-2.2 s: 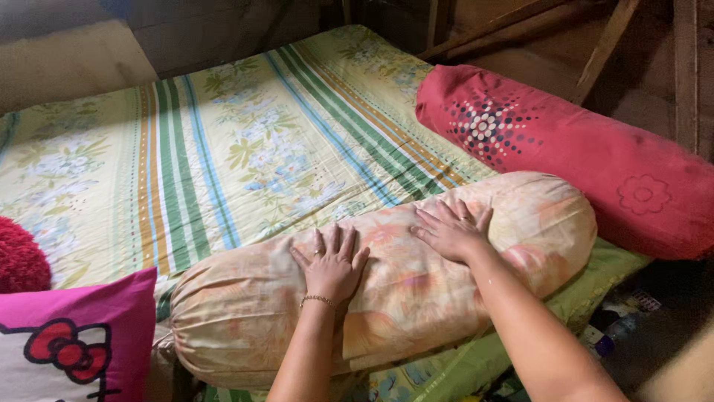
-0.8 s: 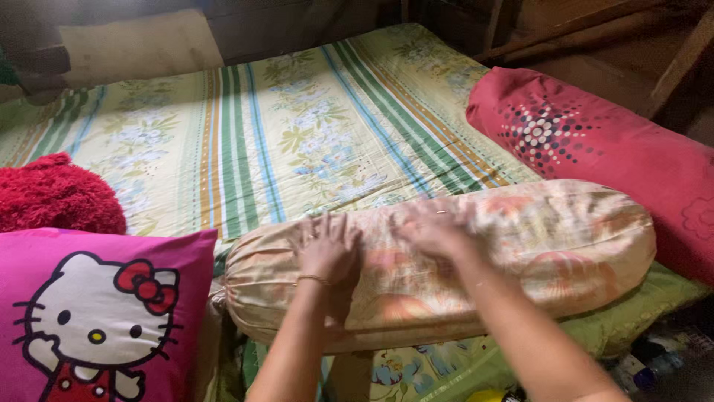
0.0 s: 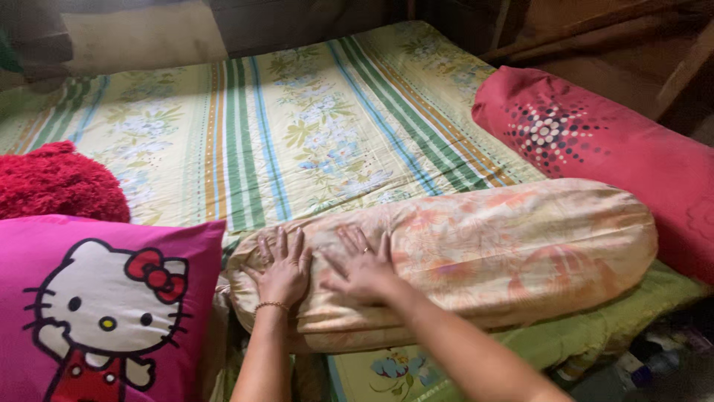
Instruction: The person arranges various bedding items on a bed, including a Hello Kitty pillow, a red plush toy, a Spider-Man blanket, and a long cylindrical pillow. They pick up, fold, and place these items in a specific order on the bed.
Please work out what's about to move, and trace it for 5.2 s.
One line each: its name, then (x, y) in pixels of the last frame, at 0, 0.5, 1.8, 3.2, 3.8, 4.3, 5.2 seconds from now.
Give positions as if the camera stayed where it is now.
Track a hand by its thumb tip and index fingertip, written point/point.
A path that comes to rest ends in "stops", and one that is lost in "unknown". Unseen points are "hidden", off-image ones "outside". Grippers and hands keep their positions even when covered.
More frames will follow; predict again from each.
peach floral bolster pillow: (444, 266) (444, 266) (417, 217) (429, 267) stops
left hand: (310, 251)/(299, 231) (319, 242)/(304, 225) (286, 189)/(278, 191) (402, 231)/(380, 204) (387, 265)/(366, 230) (379, 260)/(361, 237) unknown
right hand: (319, 282)/(322, 245) (443, 219)/(453, 195) (592, 143)/(591, 140) (427, 210)/(431, 186) (413, 234)/(415, 208) (388, 245)/(391, 222) (512, 277)/(488, 228)

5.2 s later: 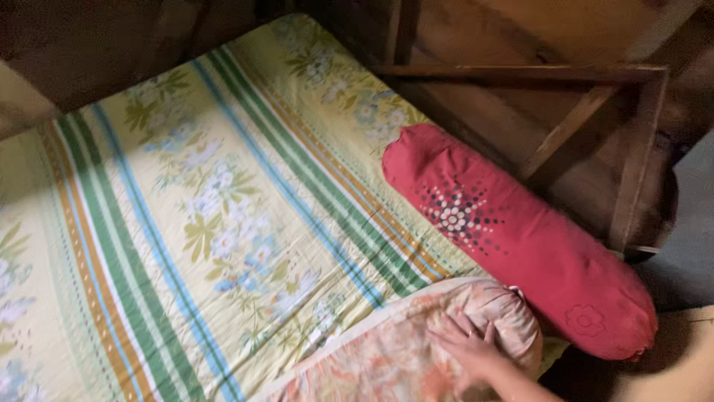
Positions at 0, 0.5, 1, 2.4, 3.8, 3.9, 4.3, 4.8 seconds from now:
peach floral bolster pillow: (396, 357) (417, 351) (380, 358) (518, 234) (544, 233) stops
right hand: (458, 390)/(429, 329) (450, 359)/(431, 347) (483, 363)/(458, 347) (582, 250)/(590, 245) (589, 262)/(611, 250) (585, 264)/(609, 252) (533, 273)/(553, 255) (452, 343)/(469, 317)

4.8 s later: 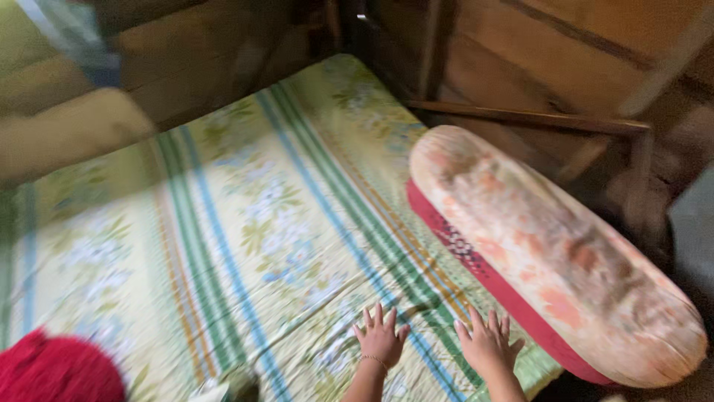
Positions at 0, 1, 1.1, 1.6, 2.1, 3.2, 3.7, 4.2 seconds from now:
pink Hello Kitty pillow: hidden outside outside outside outside outside outside (425, 399)
left hand: (408, 327)/(394, 307) outside outside outside outside outside outside outside
right hand: (456, 325)/(473, 307) outside/(370, 374) outside/(355, 392) outside outside outside outside (487, 353)/(509, 332)

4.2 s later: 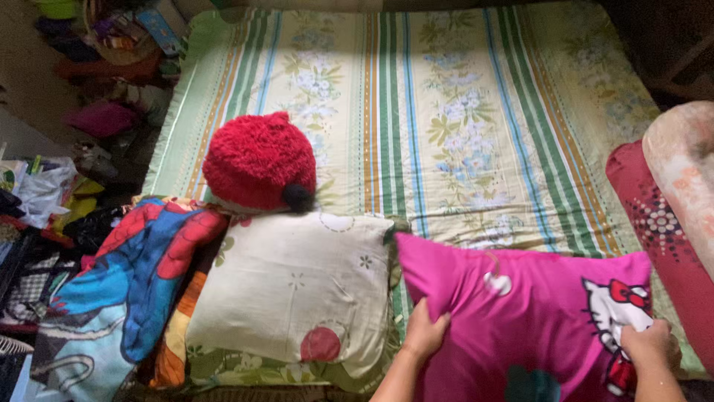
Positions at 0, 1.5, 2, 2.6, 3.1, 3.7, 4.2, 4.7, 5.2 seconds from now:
cream and olive green pillow: (296, 296) (297, 283) (291, 311) (334, 265) (349, 277) (302, 295) (317, 289) (311, 289) (312, 297)
left hand: (447, 316)/(433, 301) (245, 271)/(224, 268) (236, 301)/(237, 307) (197, 299)/(213, 285) (261, 291)/(272, 299) (247, 291)/(260, 287) (245, 289)/(212, 277) (297, 289)/(290, 259) (292, 302)/(287, 276)
right hand: (618, 321)/(651, 316) (378, 283)/(395, 288) (382, 322)/(385, 324) (500, 298)/(480, 277) (461, 264)/(444, 256) (441, 246)/(460, 229) (281, 309)/(287, 270) (334, 298)/(344, 256) (341, 319)/(354, 282)

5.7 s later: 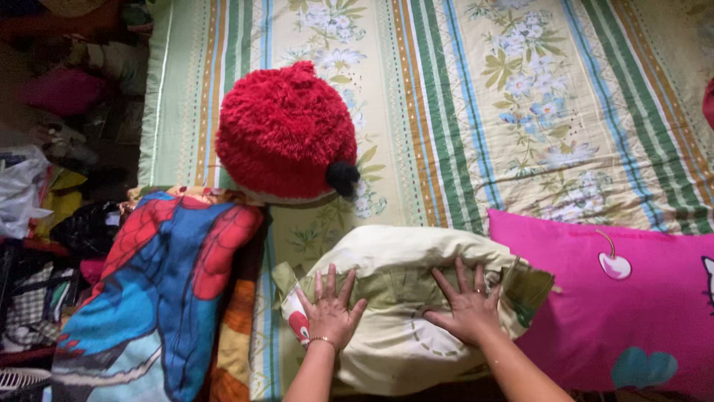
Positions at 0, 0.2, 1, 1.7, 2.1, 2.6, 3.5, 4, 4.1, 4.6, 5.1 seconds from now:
cream and olive green pillow: (407, 307) (422, 305) (421, 319) (415, 308) (408, 310) (410, 324) (412, 313) (619, 389) outside (651, 307) (696, 300)
left hand: (364, 301)/(353, 269) (367, 300)/(357, 270) (399, 313)/(387, 277) (394, 304)/(385, 271) (365, 325)/(347, 288) (356, 333)/(337, 297) (314, 309)/(294, 306) (385, 337)/(357, 323) (460, 326)/(434, 311) (503, 263)/(488, 258) (520, 247)/(511, 244)
right hand: (424, 317)/(434, 270) (387, 348)/(392, 297) (458, 314)/(471, 269) (452, 301)/(467, 263) (400, 350)/(410, 299) (449, 325)/(470, 283) (527, 294)/(531, 285) outside outside outside outside

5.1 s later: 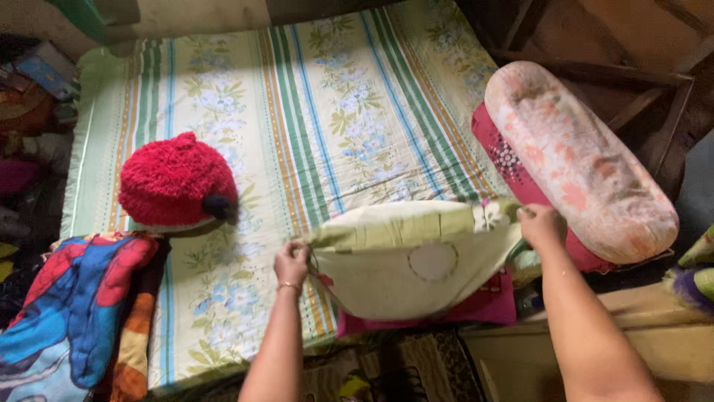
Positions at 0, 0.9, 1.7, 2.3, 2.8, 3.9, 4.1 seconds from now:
cream and olive green pillow: (413, 259) (395, 273) (393, 276) (394, 277) (401, 276) (396, 265) (400, 262)
left hand: (307, 248)/(303, 247) (371, 274)/(358, 245) (353, 285)/(339, 263) (364, 269)/(349, 247) (358, 274)/(342, 250) (320, 294)/(323, 303) (304, 286)/(308, 288)
right hand: (519, 211)/(526, 209) (427, 265)/(439, 240) (414, 267)/(425, 242) (381, 267)/(390, 238) (401, 267)/(409, 234) (480, 266)/(491, 267) (501, 241)/(506, 245)

